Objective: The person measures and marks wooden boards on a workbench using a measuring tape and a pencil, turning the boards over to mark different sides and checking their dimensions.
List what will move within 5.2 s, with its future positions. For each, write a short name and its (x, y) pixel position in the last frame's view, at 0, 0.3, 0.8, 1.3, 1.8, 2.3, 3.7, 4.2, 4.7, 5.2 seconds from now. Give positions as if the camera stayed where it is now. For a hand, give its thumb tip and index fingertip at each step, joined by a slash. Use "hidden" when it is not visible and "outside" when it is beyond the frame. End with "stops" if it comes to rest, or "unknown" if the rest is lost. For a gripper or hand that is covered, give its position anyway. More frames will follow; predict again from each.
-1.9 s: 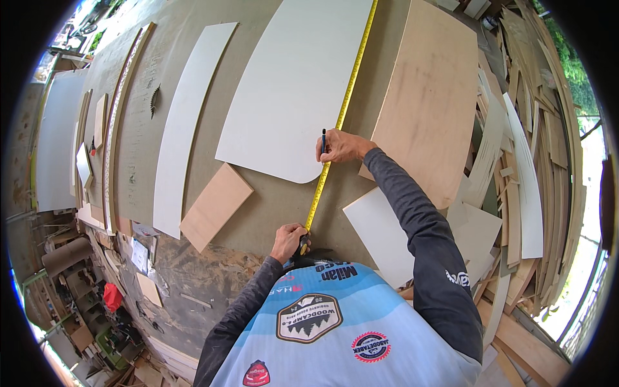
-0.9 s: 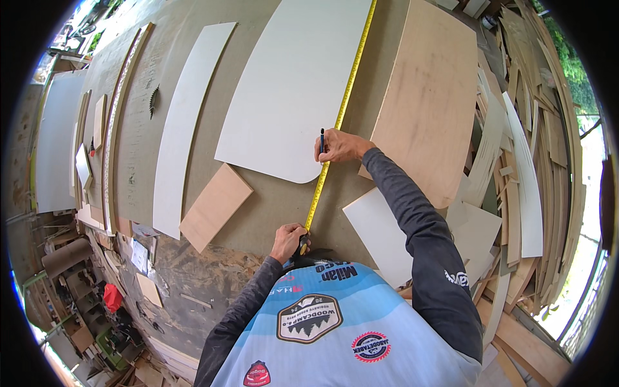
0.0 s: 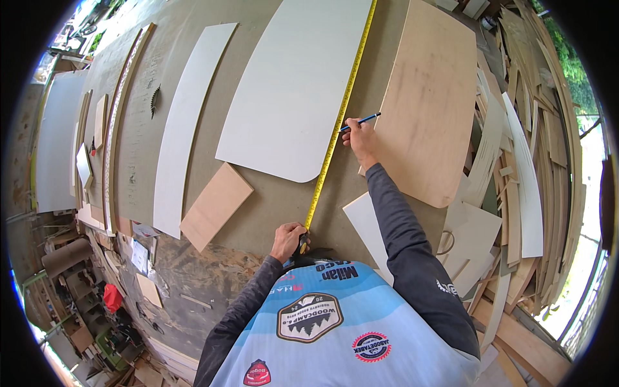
black and yellow tape measure: (303, 243) (300, 241) (295, 239) (292, 238) (290, 240) (287, 241) (287, 240) (289, 238) (265, 222) (257, 249)
blue pencil: (360, 122) (353, 115) (351, 110) (315, 136) (311, 137) (311, 137) (312, 137) (345, 129) (394, 236) (366, 218)
small white rectangular board: (372, 232) (372, 232) (372, 232) (372, 232) (372, 232) (372, 232) (372, 232) (372, 232) (382, 231) (361, 222)
left hand: (302, 228)/(307, 234) (298, 227)/(303, 232) (292, 224)/(298, 228) (291, 224)/(296, 229) (291, 225)/(297, 230) (291, 225)/(296, 231) (291, 225)/(296, 231) (290, 221)/(295, 226) (261, 203)/(265, 205) (254, 235)/(258, 236)
right hand: (349, 117)/(343, 124) (342, 112)/(338, 120) (339, 109)/(336, 119) (311, 148)/(308, 149) (309, 155)/(311, 156) (309, 155)/(312, 156) (310, 155)/(312, 156) (337, 125)/(327, 132) (372, 255)/(405, 224) (360, 242)/(373, 199)

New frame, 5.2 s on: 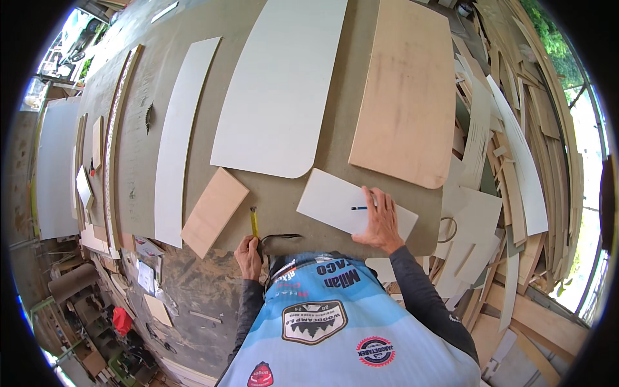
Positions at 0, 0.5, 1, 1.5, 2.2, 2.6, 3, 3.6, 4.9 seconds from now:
black and yellow tape measure: (257, 251) (274, 242) stops
blue pencil: (362, 208) (326, 189) (324, 191) (323, 194) (323, 193) (324, 194) (346, 173) (316, 155) (374, 200)
small white rectangular board: (355, 209) (325, 185) (324, 179) (327, 180) (326, 182) (327, 184) (326, 187) (325, 189) (347, 208)
left hand: (254, 239)/(258, 239) (283, 242)/(267, 233) (290, 174)/(278, 156) (288, 173)/(278, 160) (287, 172)/(278, 160) (288, 172)/(278, 160) (287, 173)/(280, 160) (287, 173)/(280, 160) (275, 192)/(256, 176)
right hand: (359, 233)/(367, 188) (332, 215)/(327, 165) (333, 217)/(328, 165) (333, 219)/(328, 167) (333, 220)/(327, 167) (333, 220)/(328, 167) (330, 173)/(333, 153) (305, 154)/(306, 157) (369, 201)/(375, 203)

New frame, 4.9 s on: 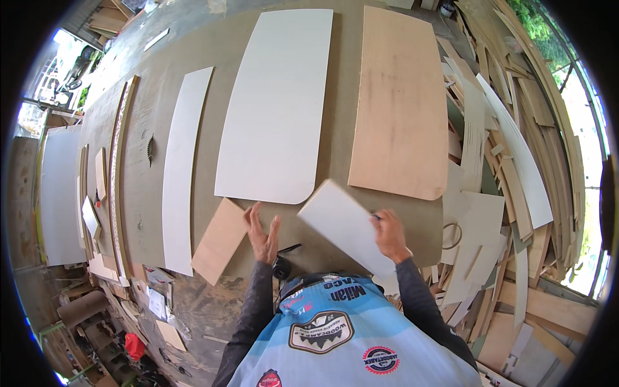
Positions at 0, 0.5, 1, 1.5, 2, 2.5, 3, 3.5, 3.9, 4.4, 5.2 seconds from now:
black and yellow tape measure: (281, 268) (280, 264) (280, 247) (268, 219) (285, 191) (291, 156) (304, 153) stops
blue pencil: (375, 217) (421, 227) (300, 247) (287, 234) (305, 216) stops
small white rectangular board: (350, 227) (395, 233) (401, 237) stops
left hand: (279, 218)/(259, 204) (287, 271)/(273, 252) (280, 260)/(285, 233) (271, 214)/(280, 209) (290, 193)/(297, 180) (293, 169)/(301, 145) (303, 166)/(314, 144) (304, 165)/(319, 146) stops
right hand: (371, 218)/(376, 219) (418, 227)/(420, 229) (286, 253)/(293, 238) (267, 235)/(269, 233) (285, 206)/(290, 209) (293, 208)/(289, 214) (299, 205)/(292, 213) stops

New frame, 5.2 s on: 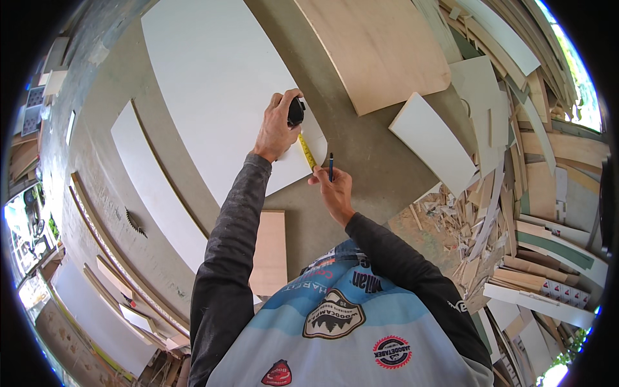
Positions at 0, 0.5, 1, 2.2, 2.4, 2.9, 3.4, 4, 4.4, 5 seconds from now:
blue pencil: (331, 167) (354, 172) (329, 167) (325, 171) (325, 171) (325, 172) (325, 171) (329, 171) (321, 175) (317, 175)
right hand: (317, 167)/(314, 177) (358, 155)/(341, 150) (320, 153)/(319, 148) (312, 157)/(313, 151) (313, 156)/(314, 151) (313, 157)/(314, 151) (312, 157)/(313, 151) (318, 158)/(317, 152) (309, 163)/(310, 156) (304, 160)/(305, 154)

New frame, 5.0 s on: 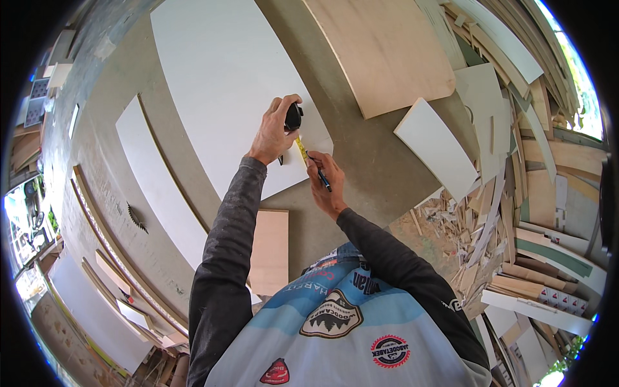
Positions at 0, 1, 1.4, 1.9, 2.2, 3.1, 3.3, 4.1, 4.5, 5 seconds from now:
black and yellow tape measure: (293, 117) (292, 117) (266, 165) (334, 225) (327, 234) (319, 246) stops
blue pencil: (321, 176) (329, 173) (440, 166) (451, 147) (403, 153) (341, 162) (338, 166) (341, 165) (340, 164) (361, 146)
small white rectangular board: (438, 146) (438, 146) (438, 146) (424, 142) (387, 165) (339, 166) (335, 167) stops
left hand: (297, 130)/(300, 102) (296, 128)/(297, 101) (283, 171)/(266, 146) (346, 229)/(330, 212) (340, 235)/(309, 220) (312, 209)/(291, 155) (305, 209)/(286, 156) stops
right hand: (309, 162)/(310, 155) (321, 159)/(317, 154) (426, 157)/(434, 144) (440, 176)/(454, 134) (410, 183)/(402, 133) (364, 183)/(333, 137) (359, 187)/(330, 139) (360, 187)/(331, 138) (360, 186)/(330, 138) (352, 157)/(339, 129)

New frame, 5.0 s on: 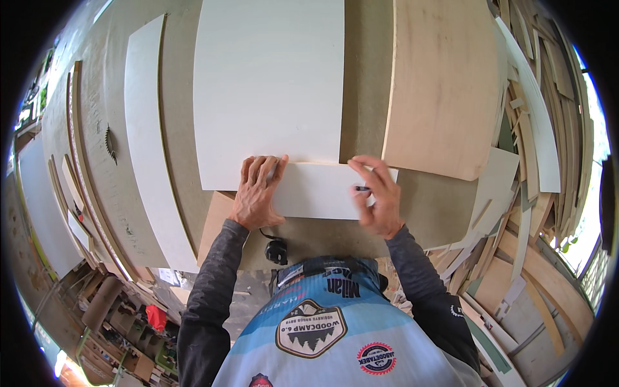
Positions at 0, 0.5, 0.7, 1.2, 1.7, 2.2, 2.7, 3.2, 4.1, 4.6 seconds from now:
black and yellow tape measure: (277, 252) (277, 252) (277, 252) (277, 252) (277, 252) (276, 250) (336, 252) (375, 268) stops
blue pencil: (364, 189) (328, 151) (326, 151) (365, 156) (371, 199) (445, 208) (434, 209) (404, 229) hidden hidden
small white rectangular board: (327, 192) (328, 192) (327, 192) (329, 193) (346, 235) (415, 222) (422, 242) (430, 248) stops
small tan plywood board: (215, 226) (215, 226) (215, 226) (215, 226) (215, 226) (215, 226) (215, 226) (215, 226) (225, 230) (339, 215)
left hand: (279, 213)/(285, 155) (279, 215)/(286, 157) (279, 216)/(286, 156) (279, 214)/(285, 157) (301, 232)/(313, 187) (284, 248)/(258, 227) (335, 225)/(316, 200) (301, 207)/(290, 194) (250, 226)/(208, 208) (369, 206)/(317, 172)
right hand: (349, 194)/(352, 160) (318, 149)/(321, 154) (314, 151)/(317, 155) (358, 155)/(362, 160) (367, 205)/(371, 196) (442, 204)/(444, 200) (429, 206)/(436, 192) (404, 240)/(399, 231) (375, 252)/(372, 253) (395, 236)/(394, 237)

